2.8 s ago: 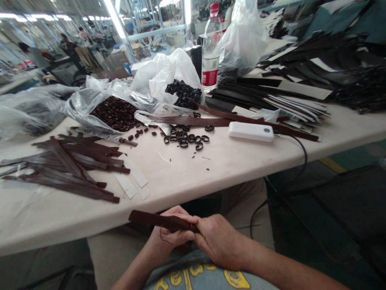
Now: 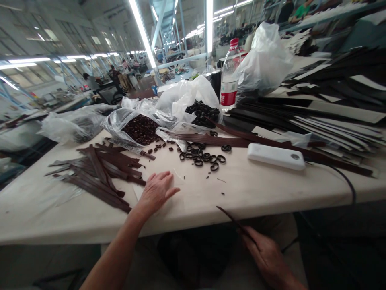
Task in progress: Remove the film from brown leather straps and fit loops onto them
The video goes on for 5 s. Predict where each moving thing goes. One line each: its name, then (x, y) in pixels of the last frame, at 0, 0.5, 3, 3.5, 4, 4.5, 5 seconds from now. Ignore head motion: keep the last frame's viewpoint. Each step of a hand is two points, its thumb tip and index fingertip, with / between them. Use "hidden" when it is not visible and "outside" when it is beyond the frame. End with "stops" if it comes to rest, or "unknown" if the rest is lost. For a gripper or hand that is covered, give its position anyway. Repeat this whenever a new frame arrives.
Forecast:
brown leather strap: (242, 230) (242, 235) hidden hidden (199, 226) (119, 235) (118, 222)
clear plastic film sleeve: hidden hidden (76, 197) (69, 202) (121, 249) (124, 264) (116, 244)
left hand: (176, 187)/(173, 176) (168, 165)/(172, 159) (79, 190)/(78, 191) (59, 207)/(67, 208) (112, 239)/(120, 228) (119, 261)/(132, 250) (124, 262)/(133, 259)

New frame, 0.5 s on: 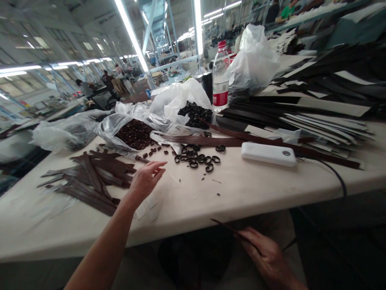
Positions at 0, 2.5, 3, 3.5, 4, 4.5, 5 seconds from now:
brown leather strap: (240, 235) hidden hidden (196, 229) (115, 244) (114, 231) (119, 233)
clear plastic film sleeve: hidden (72, 207) (63, 213) (117, 258) (121, 274) (112, 254) (115, 253)
left hand: (163, 168)/(167, 162) (74, 199)/(73, 200) (52, 218)/(62, 219) (108, 249)/(116, 236) (115, 271)/(129, 259) (121, 272)/(130, 268) (130, 276)/(132, 279)

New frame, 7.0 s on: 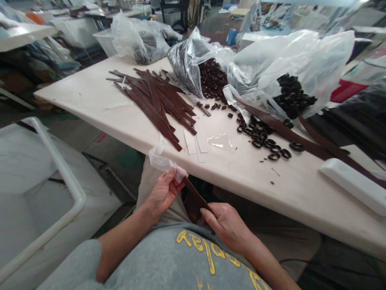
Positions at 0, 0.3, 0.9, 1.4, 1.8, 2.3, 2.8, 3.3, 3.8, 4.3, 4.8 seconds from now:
brown leather strap: (199, 199) (198, 198) (193, 192) (187, 196) (186, 189) (184, 190) (188, 185) (182, 171) (194, 181) (217, 189) (246, 206)
clear plastic film sleeve: (163, 162) (166, 162) (181, 169) (175, 179) (177, 177) (162, 173) (182, 178) (201, 191) (211, 198) (237, 211) (263, 236)
left hand: (176, 167)/(176, 170) (179, 174)/(181, 175) (196, 194)/(197, 193) (194, 206)/(196, 199) (194, 199)/(197, 191) (191, 194)/(194, 184) (178, 175)/(182, 167) (191, 176)/(195, 172) (177, 164)/(177, 162) (206, 168)/(206, 169) (254, 209)/(247, 204)
right hand: (203, 209)/(206, 227) (200, 205)/(204, 223) (196, 203)/(199, 223) (194, 206)/(196, 220) (192, 200)/(196, 215) (198, 205)/(201, 221) (200, 202)/(204, 217) (205, 202)/(206, 215) (221, 210)/(224, 222) (248, 223)/(252, 240) (251, 215)/(244, 224)

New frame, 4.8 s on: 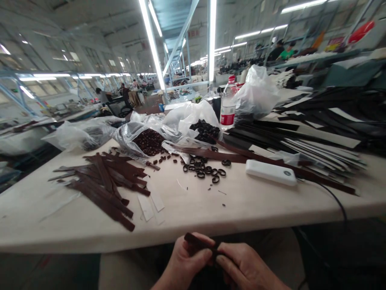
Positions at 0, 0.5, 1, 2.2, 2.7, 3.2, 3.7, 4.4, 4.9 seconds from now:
brown leather strap: (208, 248) (207, 248) (209, 250) (214, 244) (214, 241) (222, 227) (235, 227) (249, 243) hidden
clear plastic film sleeve: (243, 273) outside outside outside outside hidden hidden hidden hidden
black oval loop: hidden hidden hidden hidden (185, 166) (196, 205) (191, 191) (196, 166) hidden
left hand: (209, 249)/(210, 245) (203, 242)/(198, 226) (208, 247)/(204, 228) (189, 180)/(190, 181) (185, 169)/(185, 170) (196, 201)/(193, 206) (193, 189)/(189, 190) (194, 165)/(195, 164) (170, 162)/(173, 160)
right hand: (215, 257)/(219, 273) (208, 256)/(206, 253) (204, 254)/(211, 264) (214, 247)/(213, 258) (215, 245)/(212, 253) (223, 232)/(226, 245) (238, 231)/(236, 239) (252, 249)/(245, 244) unknown

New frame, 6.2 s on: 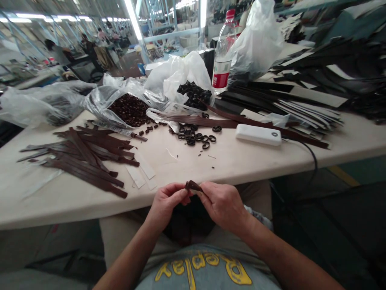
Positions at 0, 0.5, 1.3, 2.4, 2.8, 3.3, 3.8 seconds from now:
brown leather strap: (195, 187) (197, 189) (197, 200) (196, 211) (196, 211) (194, 212) (185, 211)
clear plastic film sleeve: (258, 217) (261, 217) (260, 224) (260, 229) hidden hidden hidden
small brown leather loop: (186, 189) (188, 187) (192, 199) (189, 207) (188, 207) (189, 208) (199, 216)
left hand: (187, 191)/(189, 190) (188, 191)/(190, 189) (196, 208)/(196, 202) (191, 209)/(191, 205) (189, 208)/(188, 204) (191, 211)/(189, 205) (200, 221)/(197, 214)
right hand: (199, 191)/(202, 198) (199, 192)/(203, 199) (197, 204)/(202, 212) (198, 217)/(204, 223) (195, 221)/(202, 219) (197, 224)/(203, 221) (195, 222)/(200, 225)

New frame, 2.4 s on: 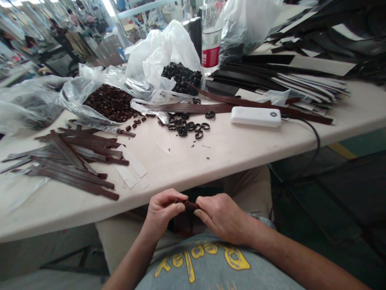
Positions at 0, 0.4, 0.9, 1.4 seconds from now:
brown leather strap: (192, 206) (192, 207) (190, 207) (181, 207)
small brown leather loop: (184, 204) (183, 203) (184, 205) (195, 211)
left hand: (186, 207)/(186, 201) (184, 206)/(184, 200) (186, 208)/(184, 202) (196, 218)/(193, 209)

